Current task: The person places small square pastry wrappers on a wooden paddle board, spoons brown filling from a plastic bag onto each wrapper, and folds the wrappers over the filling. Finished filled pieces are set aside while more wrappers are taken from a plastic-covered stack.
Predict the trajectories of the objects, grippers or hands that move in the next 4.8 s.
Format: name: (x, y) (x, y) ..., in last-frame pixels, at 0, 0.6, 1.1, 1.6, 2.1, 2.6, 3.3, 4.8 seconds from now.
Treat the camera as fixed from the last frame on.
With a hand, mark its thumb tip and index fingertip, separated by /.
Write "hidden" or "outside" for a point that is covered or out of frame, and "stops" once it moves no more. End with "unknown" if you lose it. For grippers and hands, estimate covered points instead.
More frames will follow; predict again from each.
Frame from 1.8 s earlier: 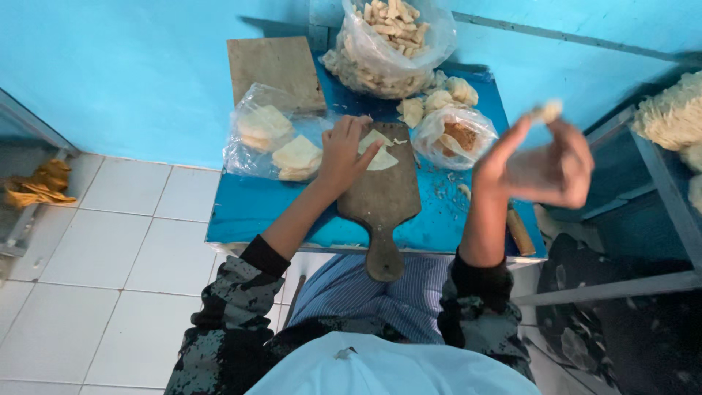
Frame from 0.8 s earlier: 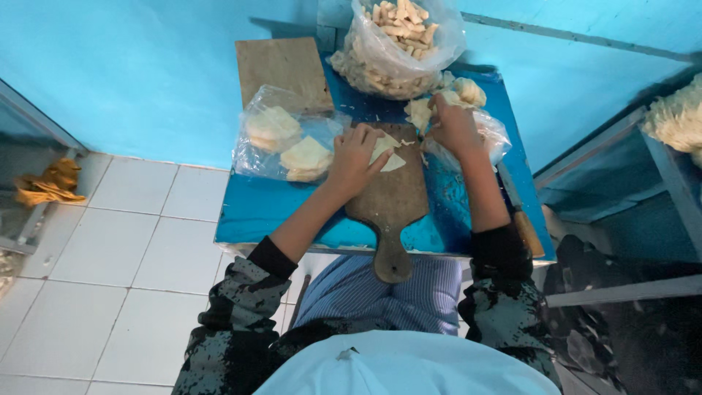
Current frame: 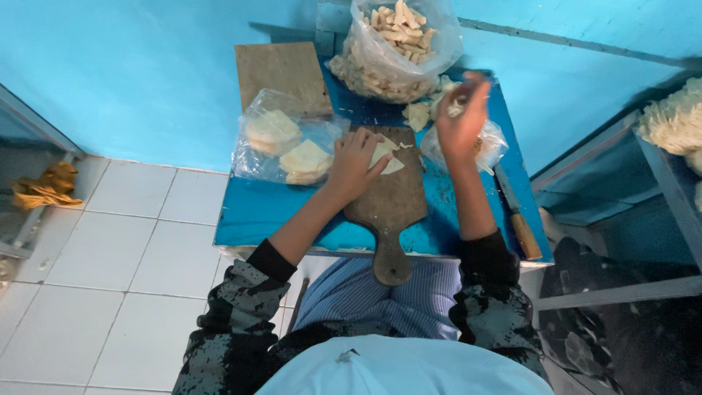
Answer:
small pale plastic spoon: (460, 150) (460, 150) (478, 147) (475, 143) (479, 140) (405, 153) (427, 145) (467, 146)
left hand: (389, 158)/(382, 140) (390, 164)/(380, 147) (382, 168)/(373, 152) (370, 171)/(356, 156) (367, 171)/(360, 158) (370, 163)/(364, 150) (367, 161)/(366, 148) (376, 167)/(381, 152)
right hand: (447, 91)/(468, 71) (467, 113)/(478, 104) (490, 143)/(499, 132) (492, 134)/(504, 120) (508, 135)/(525, 124) (428, 148)/(440, 132) (451, 146)/(458, 141) (388, 167)/(394, 143)

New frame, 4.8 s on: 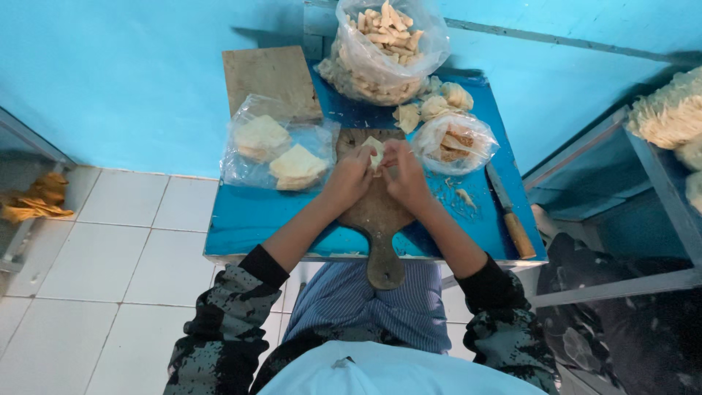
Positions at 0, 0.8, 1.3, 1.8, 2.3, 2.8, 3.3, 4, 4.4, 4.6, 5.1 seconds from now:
small square pastry wrapper: (374, 155) (374, 152) (374, 151) (374, 150) (371, 150) (370, 148) (370, 149) (369, 147) (370, 145) (371, 146) (372, 138)
left hand: (369, 169)/(373, 154) (372, 174)/(369, 170) (369, 178)/(369, 167) (371, 173)/(368, 168) (363, 163)/(366, 163) (362, 167)/(366, 166) (362, 165)/(365, 161) (365, 164)/(364, 159) (362, 159)/(363, 155) (361, 156)/(364, 153) (367, 149)/(366, 129)
right hand: (381, 169)/(386, 145) (386, 170)/(385, 146) (383, 167)/(384, 145) (378, 167)/(381, 145) (383, 165)/(379, 141) (381, 165)/(378, 143) (376, 164)/(374, 144) (382, 163)/(370, 138) (379, 160)/(372, 136) (377, 159)/(375, 137) (378, 143)/(395, 115)

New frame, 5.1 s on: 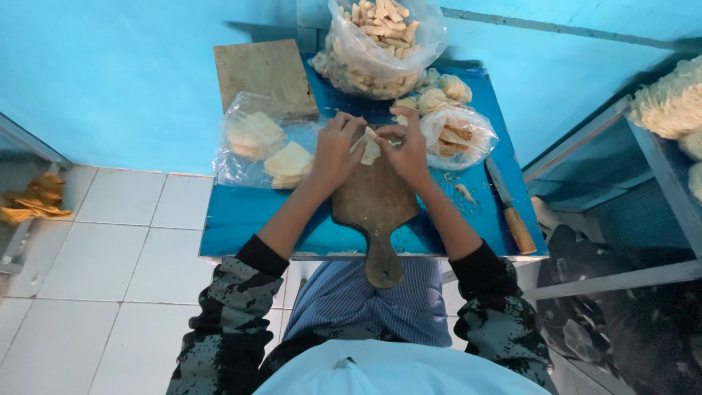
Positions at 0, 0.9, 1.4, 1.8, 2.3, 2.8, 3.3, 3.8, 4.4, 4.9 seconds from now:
small pale plastic spoon: (460, 139) (460, 138) (460, 138) (457, 136) (456, 136) (466, 138) (471, 137) (445, 130) (388, 142) (411, 132)
small square pastry wrapper: (370, 133) (489, 61) hidden hidden hidden hidden hidden hidden hidden hidden
left hand: (364, 144)/(364, 124) (370, 132)/(362, 113) (376, 142)/(368, 129) (373, 148)/(365, 134) (374, 149)/(366, 136) (374, 150)/(365, 139) (375, 151)/(366, 141) (356, 159)/(349, 145) (359, 148)/(354, 136) (361, 144)/(359, 138)
right hand: (376, 137)/(393, 108) (476, 64)/(501, 68) (469, 135)/(489, 113) (464, 139)/(478, 123) (475, 127)/(485, 110) (498, 127)/(512, 111) (506, 126)/(518, 111) (468, 121)/(486, 107) (406, 142)/(415, 133) (427, 132)/(436, 128)

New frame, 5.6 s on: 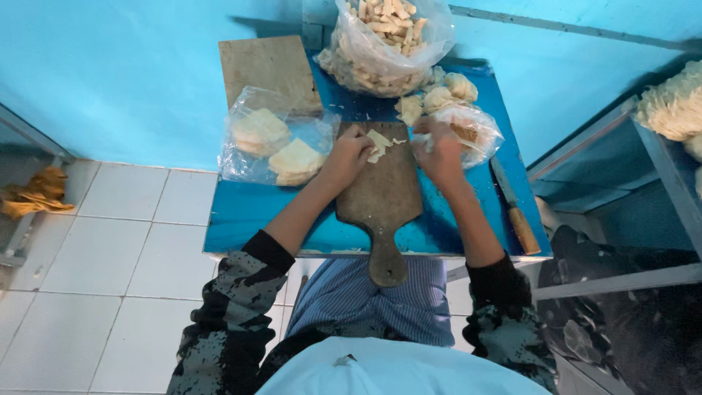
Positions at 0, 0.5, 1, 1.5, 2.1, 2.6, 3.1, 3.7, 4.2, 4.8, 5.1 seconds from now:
small pale plastic spoon: (441, 136) (460, 139) stops
right hand: (419, 143)/(419, 128) (399, 142)/(400, 118) (387, 143)/(388, 118) (383, 147)/(390, 119) (380, 148)/(396, 120) (381, 161)/(388, 130) (378, 148)/(388, 125) (379, 152)/(381, 126) (381, 143)/(382, 120) (378, 152)/(380, 134) (376, 149)/(377, 130)

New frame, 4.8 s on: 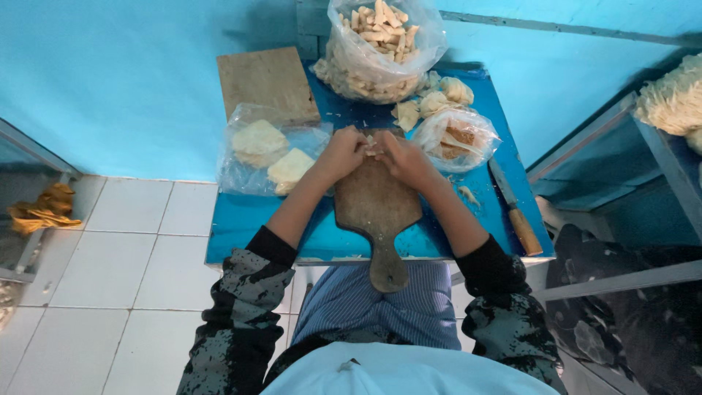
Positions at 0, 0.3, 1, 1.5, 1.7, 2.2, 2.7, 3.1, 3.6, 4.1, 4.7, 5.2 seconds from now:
small square pastry wrapper: (371, 146) (370, 147) (374, 147) (370, 146) (368, 142) (370, 141) (370, 140) (371, 134) (381, 138) (381, 135) (382, 133) (388, 136)
left hand: (365, 146)/(369, 144) (370, 152)/(369, 147) (362, 150)/(367, 147) (368, 149)/(367, 143) (369, 143)/(366, 137) (365, 147)/(366, 143) (360, 144)/(366, 138) (359, 136)/(364, 123) (372, 145)/(384, 131) (374, 136)/(372, 132) (374, 142)/(383, 120) (353, 110)/(351, 89)
right hand: (377, 157)/(379, 140) (375, 154)/(375, 136) (377, 147)/(382, 117) (377, 152)/(376, 132) (378, 149)/(374, 130) (378, 146)/(374, 125) (375, 141)/(373, 118) (374, 134)/(376, 109) (386, 131)/(395, 104) (384, 137)/(397, 107) (387, 138)/(404, 103) (388, 142)/(410, 101)

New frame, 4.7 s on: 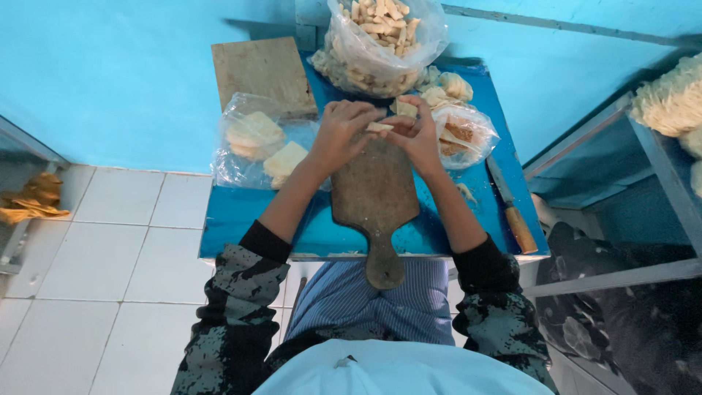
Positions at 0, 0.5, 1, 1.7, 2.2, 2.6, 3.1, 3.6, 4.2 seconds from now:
clear plastic sheet: (268, 142) (268, 142) (268, 142) (279, 148) (281, 210) (283, 210) (282, 209) (277, 142) (273, 135)
small stack of pastry wrappers: (284, 160) (284, 160) (284, 160) (284, 160) (287, 162) (291, 161) (287, 162) (319, 126) (387, 98)
left hand: (371, 137)/(381, 115) (350, 104)/(350, 82) (349, 96)/(349, 79) (258, 142)/(253, 107) (219, 265)/(229, 266) (224, 266)/(235, 266) (224, 265)/(238, 263) (224, 123)/(222, 117) (324, 132)/(327, 124)
right hand: (384, 133)/(402, 98) (385, 137)/(409, 95) (421, 63)/(442, 17) (384, 116)/(384, 93) (312, 179)/(294, 147) (319, 163)/(289, 140) (305, 174)/(280, 137) (332, 123)/(341, 92) (406, 100)/(421, 74)

